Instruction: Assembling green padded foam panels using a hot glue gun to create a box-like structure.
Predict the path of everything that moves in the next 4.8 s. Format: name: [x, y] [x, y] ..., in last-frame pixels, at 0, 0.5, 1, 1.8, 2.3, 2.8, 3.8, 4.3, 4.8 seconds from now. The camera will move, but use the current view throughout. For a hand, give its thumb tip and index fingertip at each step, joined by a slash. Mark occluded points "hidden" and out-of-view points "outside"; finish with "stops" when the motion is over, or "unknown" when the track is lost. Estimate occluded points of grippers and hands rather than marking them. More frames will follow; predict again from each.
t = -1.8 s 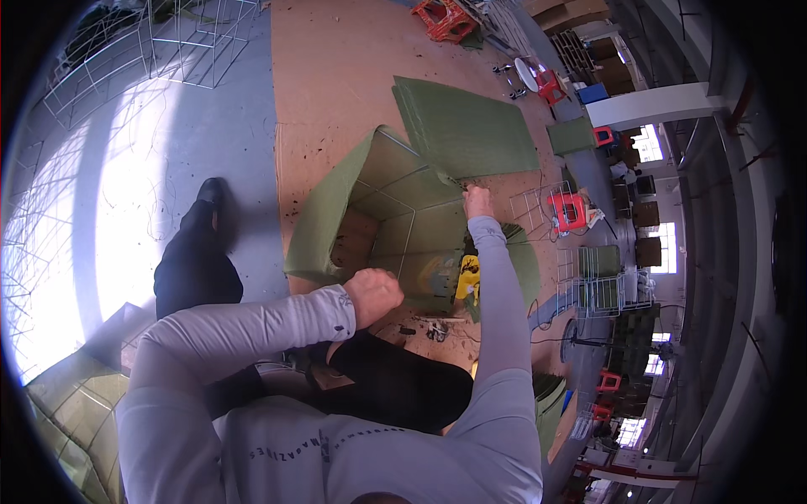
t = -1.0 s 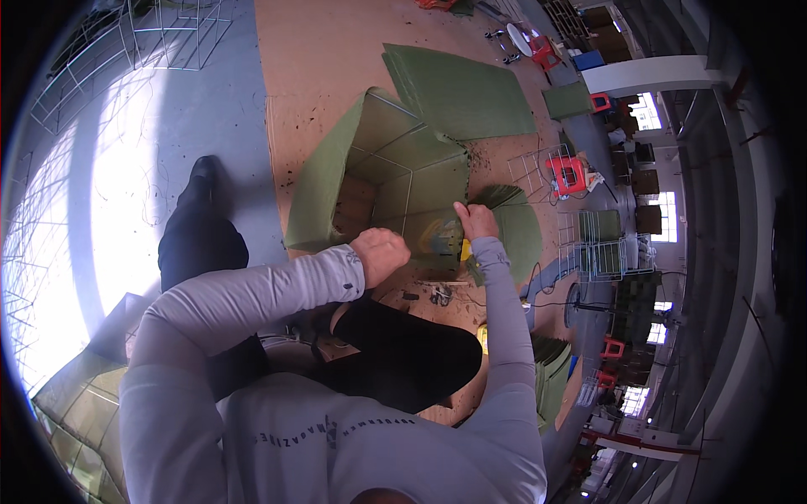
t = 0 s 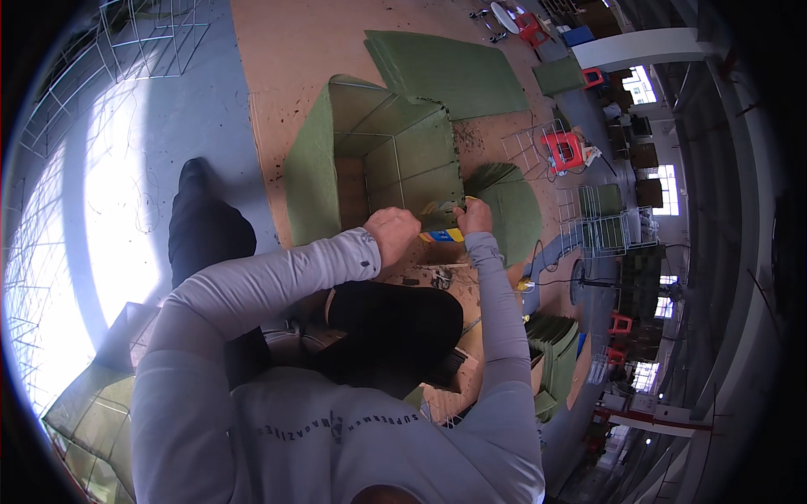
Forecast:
green foam-covered wire frame box: [376, 164] [378, 159] [368, 164] [398, 180] [398, 180] [386, 175] [381, 172] stops
orange hot glue gun: hidden hidden [389, 302] [391, 318] [495, 299] [508, 220] [412, 167] [419, 173] [402, 164]
left hand: [396, 243]/[400, 238] [393, 237]/[393, 234] [348, 232]/[345, 229] [355, 185]/[361, 179] [321, 138]/[330, 130] [328, 96]/[299, 82] [309, 129]/[307, 116] [307, 126]/[321, 101] [308, 124]/[310, 98]
right hand: [450, 207]/[465, 210] [455, 202]/[461, 212] [373, 311]/[372, 318] [350, 316]/[352, 312] [498, 310]/[494, 290] [506, 221]/[501, 208] [406, 166]/[390, 164] [410, 174]/[396, 174] [394, 164]/[380, 164]

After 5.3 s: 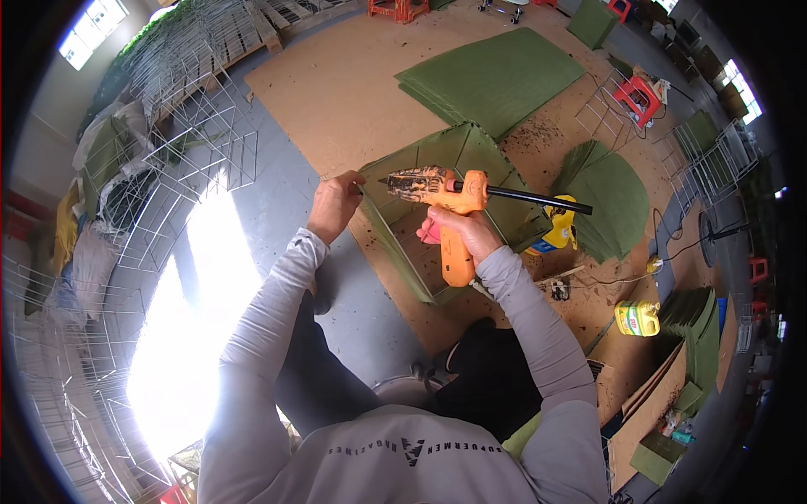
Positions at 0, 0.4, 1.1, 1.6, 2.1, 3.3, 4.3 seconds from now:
green foam-covered wire frame box: [439, 212] [436, 212] [434, 213] [439, 214] [454, 211] [443, 197] [440, 194]
orange hot glue gun: [451, 202] [462, 202] [469, 202] [499, 207] [582, 291] hidden hidden
left hand: [356, 198]/[357, 175] [354, 197]/[357, 189] [348, 191]/[351, 189] [358, 199]/[360, 192] [347, 189]/[348, 189] [367, 191]/[361, 171] [374, 187]/[365, 167]
right hand: [433, 210]/[430, 204] [442, 210]/[437, 209] [450, 210]/[444, 209] [483, 209]/[476, 209] [578, 295]/[568, 283] [406, 189]/[409, 189] [379, 182]/[382, 181]

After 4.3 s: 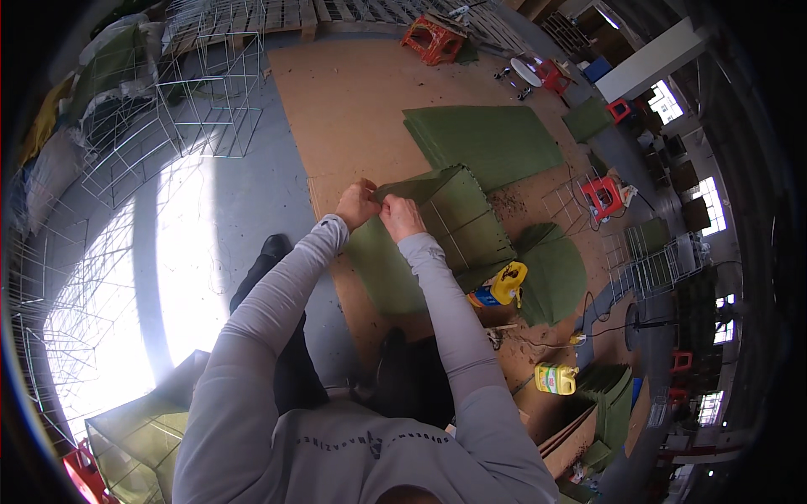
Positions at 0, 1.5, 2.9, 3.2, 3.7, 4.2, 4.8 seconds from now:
left hand: [375, 208]/[371, 187] [373, 212]/[374, 213] [373, 211]/[374, 210] [375, 213]/[373, 211] [376, 212]/[372, 210] [366, 203]/[370, 191] [360, 208]/[360, 205]
right hand: [384, 206]/[386, 205] [383, 207]/[382, 205] [384, 208]/[385, 205] [378, 206]/[384, 204] [377, 206]/[383, 206] [377, 213]/[382, 208] [357, 208]/[364, 207]

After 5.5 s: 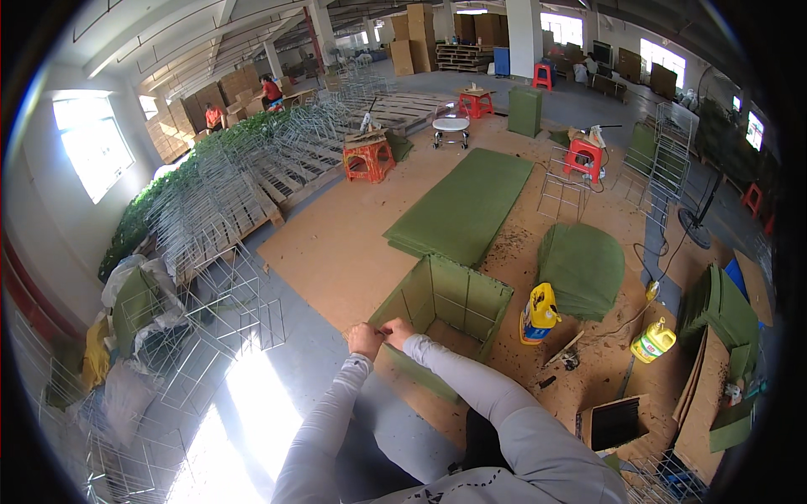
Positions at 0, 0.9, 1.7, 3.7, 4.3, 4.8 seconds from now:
left hand: [382, 336]/[377, 334] [379, 329]/[374, 331] [388, 323]/[392, 325] [387, 336]/[392, 336] stops
right hand: [380, 337]/[380, 333] [386, 336]/[387, 332] [385, 321]/[390, 322] [389, 327]/[390, 326] stops

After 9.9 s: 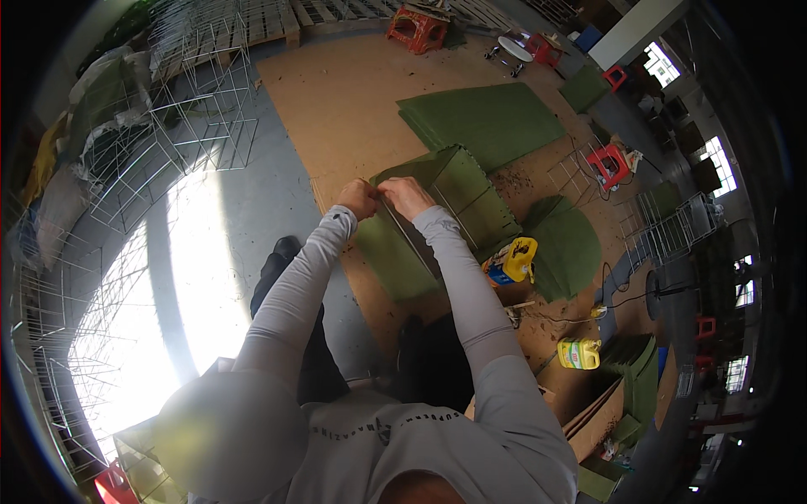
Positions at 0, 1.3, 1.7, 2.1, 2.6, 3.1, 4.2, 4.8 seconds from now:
orange hot glue gun: hidden hidden hidden hidden hidden hidden [458, 357] [592, 307]
left hand: [373, 204]/[373, 207] [376, 209]/[374, 211] [375, 206]/[373, 207] [369, 207]/[374, 207] [378, 214]/[378, 213] [376, 200]/[369, 209] [373, 194]/[361, 207] [395, 223]/[407, 215]
right hand: [386, 193]/[383, 188] [404, 177]/[402, 178] [385, 193]/[381, 190] [384, 199]/[385, 195] [403, 176]/[403, 177] [517, 250]/[514, 261] [443, 365]/[451, 362] [590, 314]/[585, 297]

